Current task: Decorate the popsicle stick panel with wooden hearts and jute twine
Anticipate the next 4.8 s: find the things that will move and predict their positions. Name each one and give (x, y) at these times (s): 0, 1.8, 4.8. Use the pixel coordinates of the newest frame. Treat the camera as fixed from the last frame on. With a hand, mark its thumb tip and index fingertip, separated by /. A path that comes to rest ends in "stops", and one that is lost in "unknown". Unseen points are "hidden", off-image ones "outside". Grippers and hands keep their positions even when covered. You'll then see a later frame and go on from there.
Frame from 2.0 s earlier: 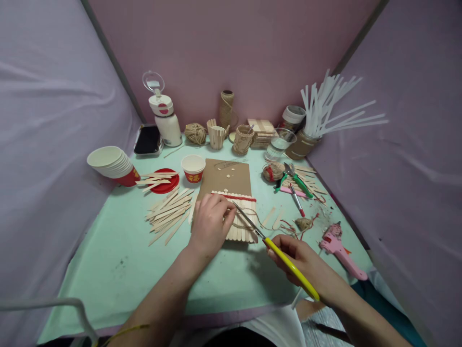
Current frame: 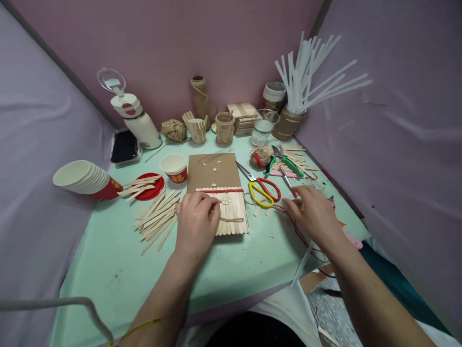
pink hot glue gun: (345, 234) (291, 220) hidden
right hand: (286, 198)/(288, 191) (290, 227)/(275, 230) unknown

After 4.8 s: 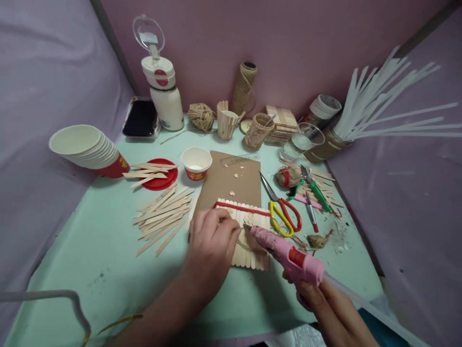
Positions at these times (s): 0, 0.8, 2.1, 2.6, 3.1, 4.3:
pink hot glue gun: hidden (310, 268) (388, 277) (354, 258) stops
left hand: (235, 225)/(239, 230) (236, 225)/(238, 228) (241, 222)/(241, 225) (239, 225)/(243, 220) (229, 229)/(242, 228) (231, 229)/(242, 229)

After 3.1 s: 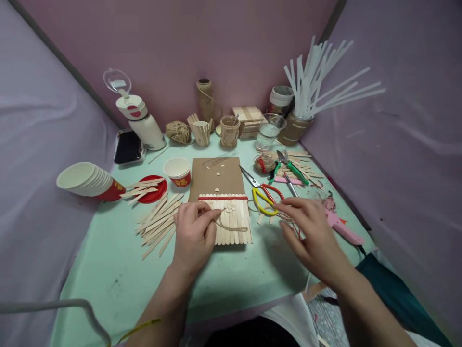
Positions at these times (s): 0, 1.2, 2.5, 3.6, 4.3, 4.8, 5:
left hand: (209, 217)/(220, 214) (211, 217)/(222, 215) (215, 220)/(224, 213) (219, 220)/(225, 213) stops
right hand: (285, 219)/(274, 205) (236, 214)/(227, 207) (244, 219)/(233, 212) (240, 224)/(232, 219) stops

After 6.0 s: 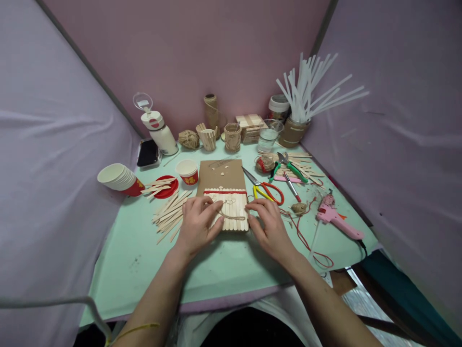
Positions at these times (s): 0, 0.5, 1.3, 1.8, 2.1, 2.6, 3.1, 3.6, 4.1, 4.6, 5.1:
left hand: (221, 215)/(223, 204) (222, 219)/(223, 209) (207, 220)/(201, 206) (213, 227)/(199, 208) (214, 228)/(199, 209) (216, 228)/(202, 209) (216, 228)/(202, 208) (218, 228)/(204, 208) (218, 228)/(203, 207) (213, 227)/(198, 209) (213, 227)/(200, 208)
right hand: (252, 215)/(246, 208) (255, 218)/(249, 212) (258, 219)/(251, 213) (228, 220)/(219, 206) (226, 219)/(220, 207) (243, 211)/(238, 205) (222, 221)/(223, 205) (223, 219)/(224, 205) (222, 220)/(224, 205) (259, 211)/(258, 209) (238, 220)/(234, 211)

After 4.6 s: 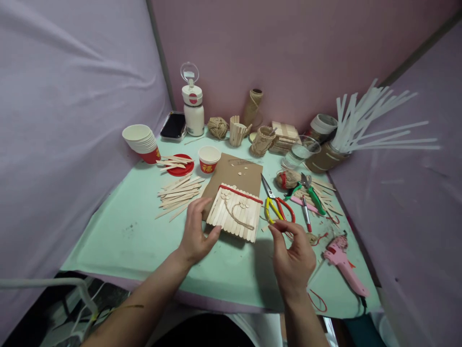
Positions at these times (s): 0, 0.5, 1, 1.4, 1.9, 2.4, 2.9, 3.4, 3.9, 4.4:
long jute twine strand: (265, 219) (265, 219) (265, 219) (265, 219) (265, 214) (277, 217) (248, 254) (258, 236) (257, 240) (228, 213)
left hand: (219, 224)/(211, 200) (219, 223)/(212, 200) (202, 216)/(205, 222) (207, 214)/(204, 210) (204, 214)/(204, 210) (240, 253)/(248, 242) (245, 254)/(250, 251) (213, 233)/(216, 239) (219, 215)/(220, 221) (220, 206)/(221, 210)
right hand: (274, 226)/(275, 224) (251, 227)/(249, 216) (291, 249)/(287, 258) (310, 240)/(310, 227) (269, 210)/(264, 212) (283, 218)/(274, 217) (253, 255)/(251, 232) (296, 223)/(291, 224) (279, 241)/(286, 214) (234, 223)/(231, 221)

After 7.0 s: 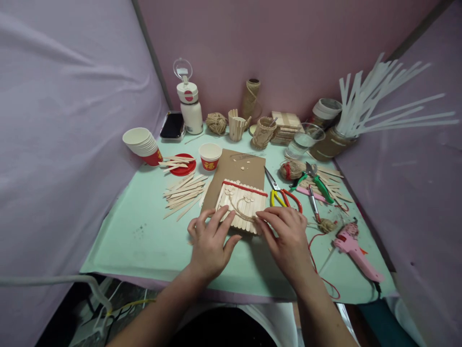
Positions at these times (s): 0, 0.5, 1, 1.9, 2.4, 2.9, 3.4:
long jute twine strand: (247, 219) (247, 218) (248, 217) (247, 214) (248, 215) (262, 221) (266, 226)
left hand: (236, 231)/(234, 212) (238, 232)/(234, 212) (238, 232)/(236, 214) (238, 228)/(237, 213) (238, 212)/(240, 215) (240, 219)/(242, 223) (235, 223)/(237, 227)
right hand: (258, 219)/(256, 216) (257, 221)/(260, 224) (258, 217)/(261, 221) (258, 213)/(259, 218) (259, 211)/(260, 216) (287, 202)/(282, 209) (282, 200)/(287, 203)

